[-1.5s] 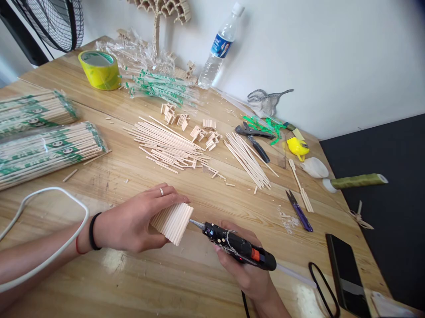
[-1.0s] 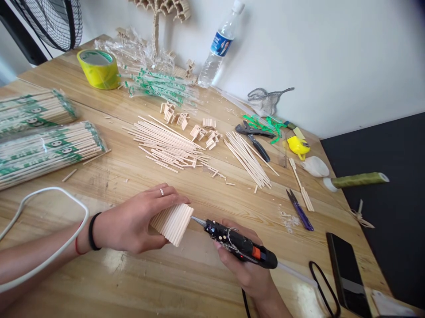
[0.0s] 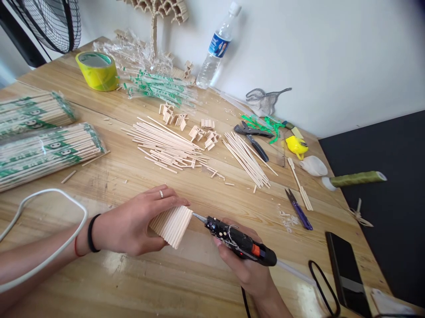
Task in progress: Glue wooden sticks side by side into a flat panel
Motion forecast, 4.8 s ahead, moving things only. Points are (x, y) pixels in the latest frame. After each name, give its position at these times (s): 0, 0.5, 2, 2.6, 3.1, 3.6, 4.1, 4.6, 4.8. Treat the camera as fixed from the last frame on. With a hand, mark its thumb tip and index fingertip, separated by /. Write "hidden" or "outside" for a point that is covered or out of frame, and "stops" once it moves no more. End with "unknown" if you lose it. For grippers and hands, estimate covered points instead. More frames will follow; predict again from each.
black hot glue gun: (239, 242) (238, 238) (212, 157) (225, 209) (218, 214) (216, 214) (220, 215) (230, 225) (226, 225)
flat panel of glued wooden sticks: (172, 225) (172, 224) (172, 217) (170, 213) stops
short wooden stick: hidden hidden hidden (198, 212) (192, 217) stops
left hand: (164, 233)/(193, 208) (165, 234)/(193, 208) (180, 257)/(189, 201) (173, 224)/(189, 197) (177, 226)/(190, 195) (177, 227)/(191, 198) (175, 226)/(190, 193) (174, 227)/(190, 195) (175, 228)/(193, 196)
right hand: (215, 237)/(220, 250) (216, 235)/(216, 240) (195, 164)/(200, 165) (199, 212)/(200, 215) (193, 217)/(194, 225) (192, 217)/(194, 225) (195, 216)/(194, 223) (186, 235)/(197, 198) (186, 234)/(196, 195)

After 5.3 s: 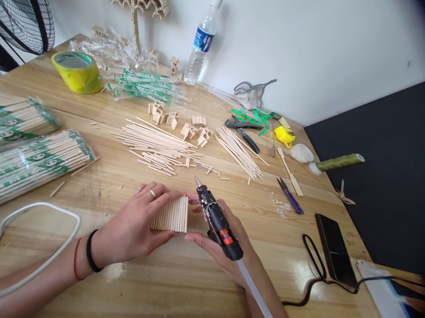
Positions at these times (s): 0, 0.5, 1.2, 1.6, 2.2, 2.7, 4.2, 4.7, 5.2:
black hot glue gun: (217, 222) (222, 209) (215, 211) (213, 212) (214, 214) (218, 212) (257, 200) (245, 200) (239, 212)
flat panel of glued wooden sticks: (170, 215) (168, 215) (174, 214) (174, 214) (174, 214) (174, 214) (174, 214) (174, 215) (161, 197)
left hand: (175, 226)/(186, 197) (175, 223)/(180, 201) (176, 225)/(187, 194) (178, 225)/(186, 194) (178, 225)/(186, 194) (178, 226)/(186, 194) (178, 222)/(189, 195) (180, 222)/(188, 199) (169, 207)/(170, 176)
right hand: (185, 233)/(192, 197) (201, 210)/(197, 204) (197, 216)/(193, 208) (197, 215)/(193, 210) (197, 219)/(190, 204) (201, 217)/(190, 208) (229, 194)/(233, 202) (217, 197)/(223, 205) (223, 216)/(219, 227)

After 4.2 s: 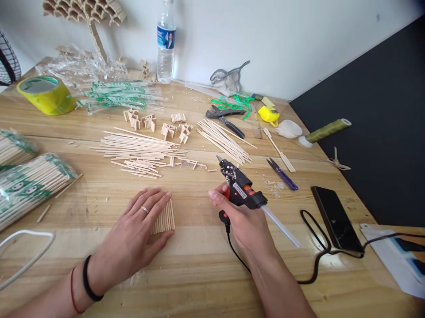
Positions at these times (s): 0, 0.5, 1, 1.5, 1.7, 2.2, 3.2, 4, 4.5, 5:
black hot glue gun: (239, 187) (229, 190) (220, 204) (210, 221) (212, 221) (215, 223) (205, 239) (205, 239) (210, 237) (209, 234)
flat panel of glued wooden sticks: (163, 217) (162, 218) (144, 204) (147, 213) (146, 213) (148, 223) (152, 224) stops
left hand: (169, 224)/(174, 195) (170, 224)/(173, 200) (153, 211)/(150, 181) (163, 224)/(155, 186) (162, 225)/(156, 186) (166, 236)/(159, 198) (164, 229)/(163, 203) stops
right hand: (211, 187)/(219, 194) (200, 192)/(210, 199) (204, 210)/(205, 222) (196, 232)/(204, 241) (199, 233)/(203, 241) (204, 240)/(197, 229) (183, 256)/(196, 262) (182, 255)/(204, 260) (190, 252)/(193, 238) unknown

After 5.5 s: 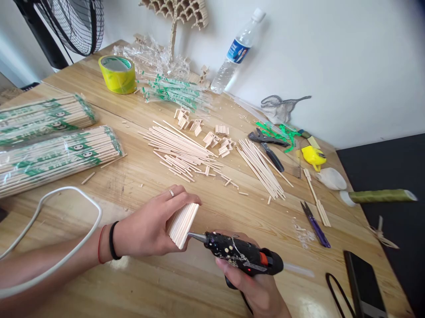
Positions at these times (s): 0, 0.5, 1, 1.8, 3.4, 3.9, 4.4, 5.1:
black hot glue gun: (242, 255) (244, 254) (245, 252) (249, 248) (249, 244) (267, 221) (210, 183) (212, 171)
flat panel of glued wooden sticks: (183, 225) (184, 227) (184, 227) (184, 228) (184, 229) (185, 228) (186, 241) (187, 235)
left hand: (185, 237)/(202, 208) (184, 238)/(203, 209) (186, 236)/(203, 210) (185, 236)/(202, 211) (185, 236)/(202, 213) (181, 239)/(201, 214) (181, 262)/(198, 233) (181, 261)/(204, 218)
right hand: (216, 256)/(221, 267) (215, 254)/(219, 260) (218, 254)/(218, 241) (222, 247)/(219, 246) (224, 243)/(225, 248) (240, 212)/(239, 218) (192, 185)/(196, 186) (193, 177)/(199, 177)

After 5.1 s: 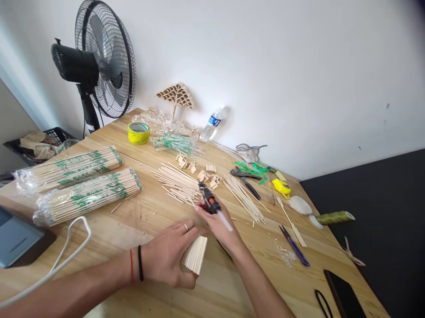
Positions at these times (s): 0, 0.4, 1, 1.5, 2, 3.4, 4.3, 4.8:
black hot glue gun: (209, 201) (234, 235) (232, 239) (229, 241) (229, 241) (241, 250) (236, 243) (224, 240)
flat panel of glued wooden sticks: (195, 255) (192, 246) (192, 245) (192, 246) (194, 246) (196, 246) (189, 241) (189, 241)
short wooden stick: hidden (213, 236) (211, 244) (209, 245) (208, 246) (211, 246) (199, 242) hidden
left hand: (191, 280)/(206, 239) (192, 263)/(204, 224) (194, 257)/(204, 227) (192, 256)/(204, 230) (197, 257)/(204, 231) (207, 268)/(207, 230) (195, 255)/(200, 227) (191, 249)/(199, 231)
right hand: (196, 205)/(200, 205) (216, 235)/(215, 240) (213, 245)/(215, 250) (209, 246)/(214, 250) (210, 246)/(214, 250) (209, 256)/(221, 251) (218, 240)/(218, 245) (213, 242)/(208, 238)

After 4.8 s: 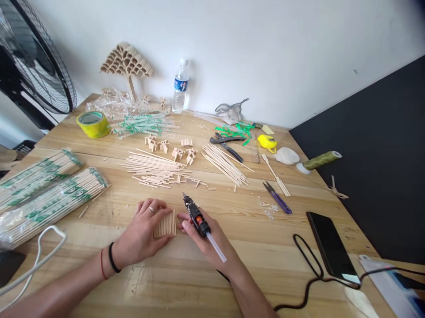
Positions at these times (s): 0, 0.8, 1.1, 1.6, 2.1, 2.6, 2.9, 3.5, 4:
black hot glue gun: (196, 216) (194, 217) (195, 217) (196, 219) (196, 219) (216, 210) (216, 210) (204, 219) (207, 215)
flat panel of glued wooden sticks: (165, 224) (165, 225) (165, 225) (166, 224) (166, 224) (167, 224) (160, 217) (147, 214) (151, 219)
left hand: (169, 230)/(173, 213) (169, 231)/(176, 218) (170, 231)/(174, 218) (171, 231)/(175, 216) (172, 231)/(175, 216) (175, 230)/(176, 212) (169, 224)/(170, 204) (141, 189)/(168, 202) (153, 197)/(173, 205)
right hand: (183, 222)/(181, 218) (181, 223)/(180, 222) (183, 222)/(178, 219) (183, 223)/(180, 219) (181, 224)/(179, 218) (202, 207)/(195, 210) (200, 207)/(194, 211) (189, 217)/(190, 227) (190, 215)/(192, 225)

